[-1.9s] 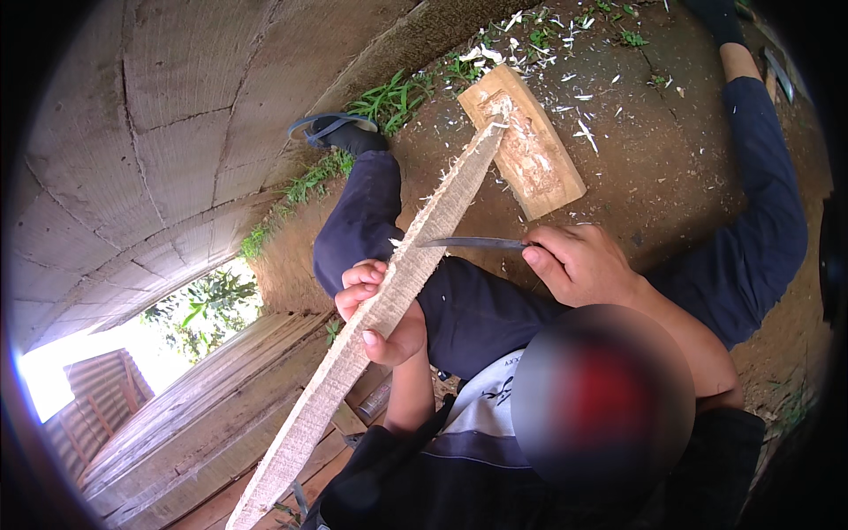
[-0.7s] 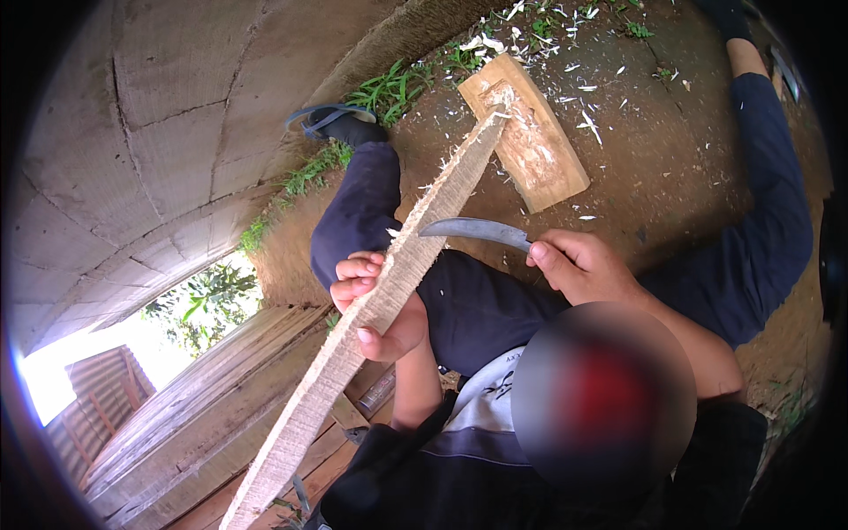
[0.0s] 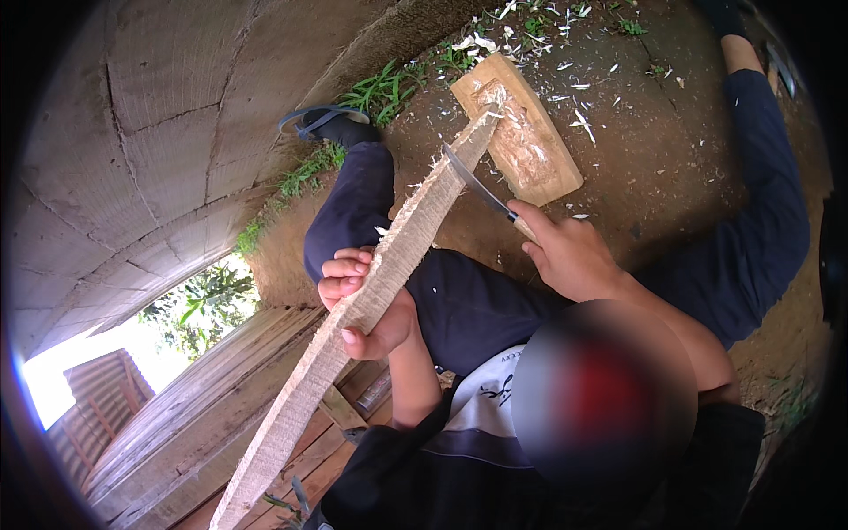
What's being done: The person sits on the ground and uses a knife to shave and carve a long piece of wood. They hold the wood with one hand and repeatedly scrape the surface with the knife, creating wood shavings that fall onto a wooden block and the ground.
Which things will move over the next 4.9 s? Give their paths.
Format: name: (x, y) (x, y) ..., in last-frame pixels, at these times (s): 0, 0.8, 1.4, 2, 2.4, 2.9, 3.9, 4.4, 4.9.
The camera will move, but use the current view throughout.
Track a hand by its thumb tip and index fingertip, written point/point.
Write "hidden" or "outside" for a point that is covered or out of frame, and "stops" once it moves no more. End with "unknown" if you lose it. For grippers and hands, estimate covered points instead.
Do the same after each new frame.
long tapered piece of wood: (360, 307) (366, 315) (397, 326) (437, 335) (448, 330) (444, 338) (314, 269) (323, 282) (334, 279)
curved knife with wooden handle: (498, 205) (472, 200) (502, 162) (467, 209) (509, 165) (490, 208) (488, 182) (485, 189) (502, 162)
left hand: (349, 341)/(354, 289) (363, 353)/(369, 292) (413, 369)/(412, 300) (463, 397)/(458, 318) (471, 396)/(470, 314) (468, 392)/(470, 311) (299, 329)/(326, 242) (317, 345)/(341, 255) (325, 350)/(350, 260)
right hand: (527, 250)/(507, 211) (526, 239)/(497, 197) (542, 208)/(518, 171) (524, 234)/(500, 201) (547, 212)/(528, 179) (537, 234)/(521, 197) (523, 208)/(509, 174) (520, 215)/(505, 182) (530, 198)/(511, 169)

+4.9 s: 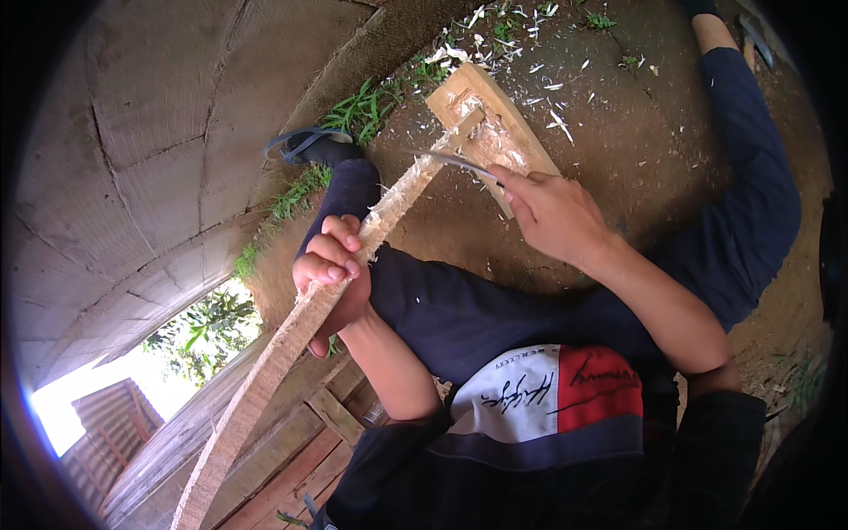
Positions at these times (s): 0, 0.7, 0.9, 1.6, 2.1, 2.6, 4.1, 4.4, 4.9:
long tapered piece of wood: (321, 297) (325, 296) (326, 299) (324, 296) (327, 299) (313, 291) (287, 257) (300, 264) (310, 288)
curved knife with wooden handle: (480, 170) (468, 169) (457, 183) (473, 159) (450, 172) (494, 152) (471, 168) (468, 168) (430, 201)
left hand: (318, 365)/(334, 278) (325, 366)/(340, 279) (327, 368)/(343, 281) (326, 365)/(340, 277) (322, 368)/(339, 283) (303, 354)/(323, 263) (257, 295)/(277, 230) (282, 259)/(288, 235) (309, 265)/(305, 246)
right hand: (510, 204)/(490, 175) (509, 193)/(491, 169) (507, 197)/(484, 170) (508, 192)/(492, 166) (499, 194)/(484, 166) (504, 186)/(493, 162) (497, 198)/(489, 173) (494, 197)/(486, 170) (479, 219)/(467, 190)

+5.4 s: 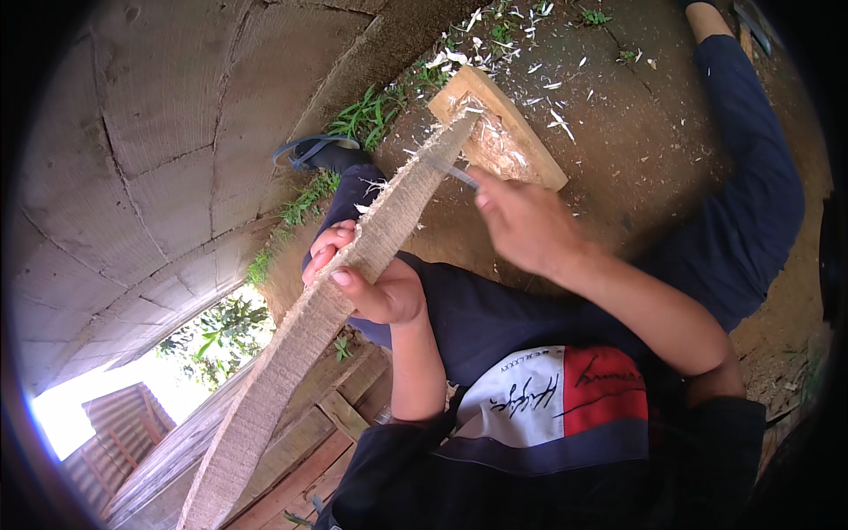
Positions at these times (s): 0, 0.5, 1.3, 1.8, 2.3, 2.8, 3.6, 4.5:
long tapered piece of wood: (334, 294) (369, 305) (435, 310) (409, 309) (360, 300) (362, 297) (349, 297) (351, 296)
curved knife with wooden handle: (461, 176) (489, 161) (463, 191) (476, 184) (489, 164) (469, 180) (434, 194) (462, 163)
left hand: (338, 274)/(324, 250) (397, 288)/(365, 255) (479, 301)/(435, 263) (442, 296)/(410, 264) (370, 286)/(351, 257) (375, 287)/(360, 254) (356, 290)/(345, 255) (362, 291)/(350, 254)
right hand: (485, 203)/(473, 179) (489, 200)/(488, 181) (496, 204)/(507, 191) (499, 200)/(512, 186) (495, 189)/(506, 183) (492, 202)/(498, 192) (480, 202)/(494, 191) (491, 194)/(504, 190)

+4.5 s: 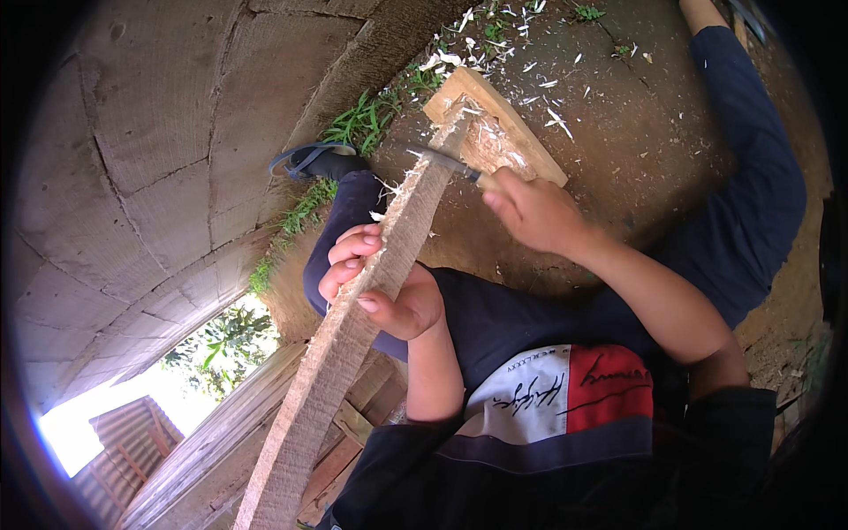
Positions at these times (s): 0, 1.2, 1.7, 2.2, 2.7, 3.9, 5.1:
long tapered piece of wood: (355, 311) (328, 302) (323, 290) (339, 296) (336, 297) (315, 282) (295, 266)
curved knife with wooden handle: (460, 167) (492, 167) (484, 159) (483, 165) (435, 206) (485, 150) (485, 157)
left hand: (365, 306)/(351, 268) (289, 350)/(299, 303) (282, 332)/(294, 292) (301, 349)/(313, 298) (293, 339)/(303, 298) (279, 299)/(290, 271) (301, 231)/(296, 233)
right hand: (491, 198)/(504, 193) (523, 204)/(537, 194) (505, 203)/(519, 190) (495, 199)/(509, 187) (483, 217)/(496, 204) (501, 193)/(515, 182) (499, 187)/(510, 182)

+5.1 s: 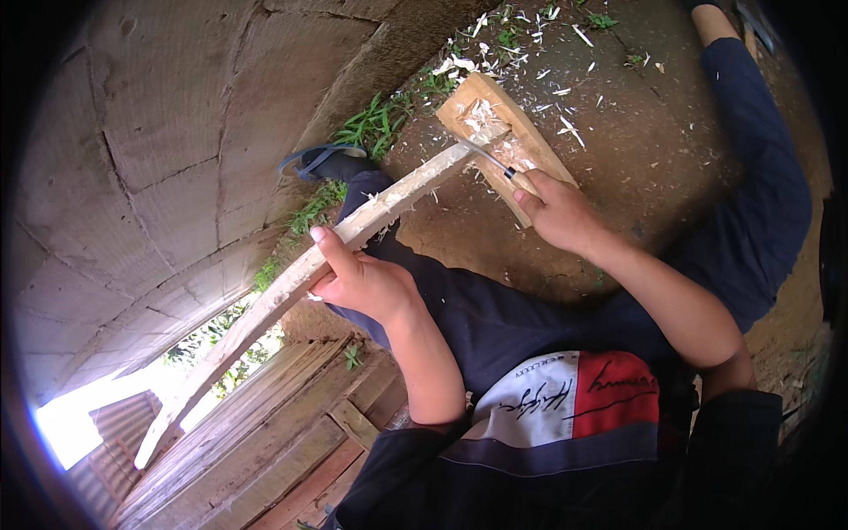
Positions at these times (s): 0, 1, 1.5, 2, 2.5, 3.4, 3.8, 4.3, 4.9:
long tapered piece of wood: (307, 269) (309, 270) (331, 288) (336, 276) (359, 283) (370, 295) (361, 291) (370, 292) (362, 291)
curved knife with wooden handle: (498, 164) (420, 269) (490, 180) (528, 127) (507, 144) (508, 166) (491, 169) (469, 171) (503, 137)
left hand: (315, 234)/(309, 236) (320, 259)/(325, 230) (342, 267)/(330, 228) (315, 298)/(318, 240) (355, 300)/(342, 238) (375, 296)/(365, 246) (365, 285)/(361, 239) stops
right hand: (512, 195)/(522, 190) (482, 266)/(486, 243) (535, 207)/(539, 192) (543, 186)/(550, 164) (546, 187)/(547, 162) (550, 211)/(555, 193) (532, 209)/(536, 192) (515, 205)/(522, 189) (519, 179)/(533, 172)

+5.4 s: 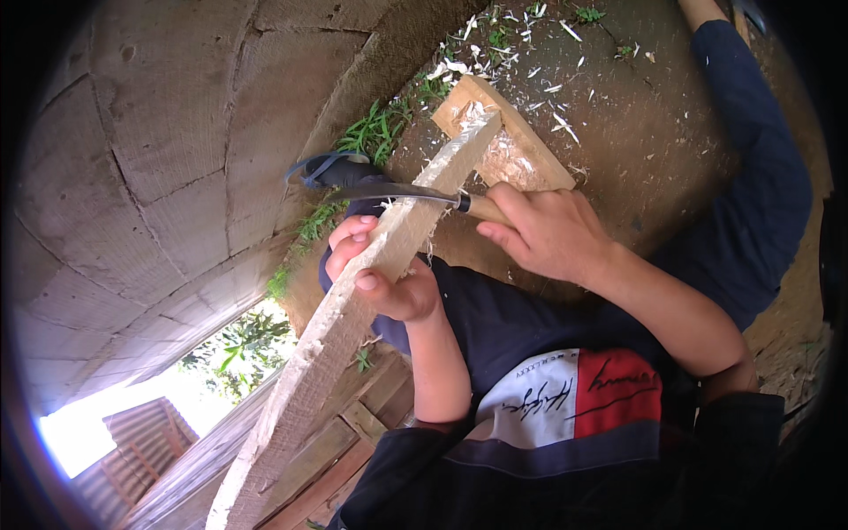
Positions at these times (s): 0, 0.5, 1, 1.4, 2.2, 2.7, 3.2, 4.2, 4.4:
long tapered piece of wood: (356, 291) (362, 293) (356, 290) (353, 295) (311, 285) (326, 275) (317, 280) (327, 296) (321, 290)
curved knife with wooden handle: (441, 197) (468, 159) (483, 145) (453, 166) (432, 214) (480, 167) (486, 164) (478, 162) (496, 112)
left hand: (354, 286)/(356, 240) (359, 289)/(360, 241) (354, 285)/(356, 244) (348, 283)/(351, 244) (314, 256)/(328, 230) (347, 229)/(344, 216) (357, 226)/(335, 239) (365, 271)/(335, 245) (376, 234)/(339, 232)
right hand: (492, 214)/(511, 194) (508, 198)/(527, 191) (502, 200)/(520, 190) (504, 193)/(523, 189) (490, 233)/(504, 223) (514, 198)/(532, 197) (518, 194)/(529, 193) (514, 204)/(524, 194) (526, 157)/(522, 159)

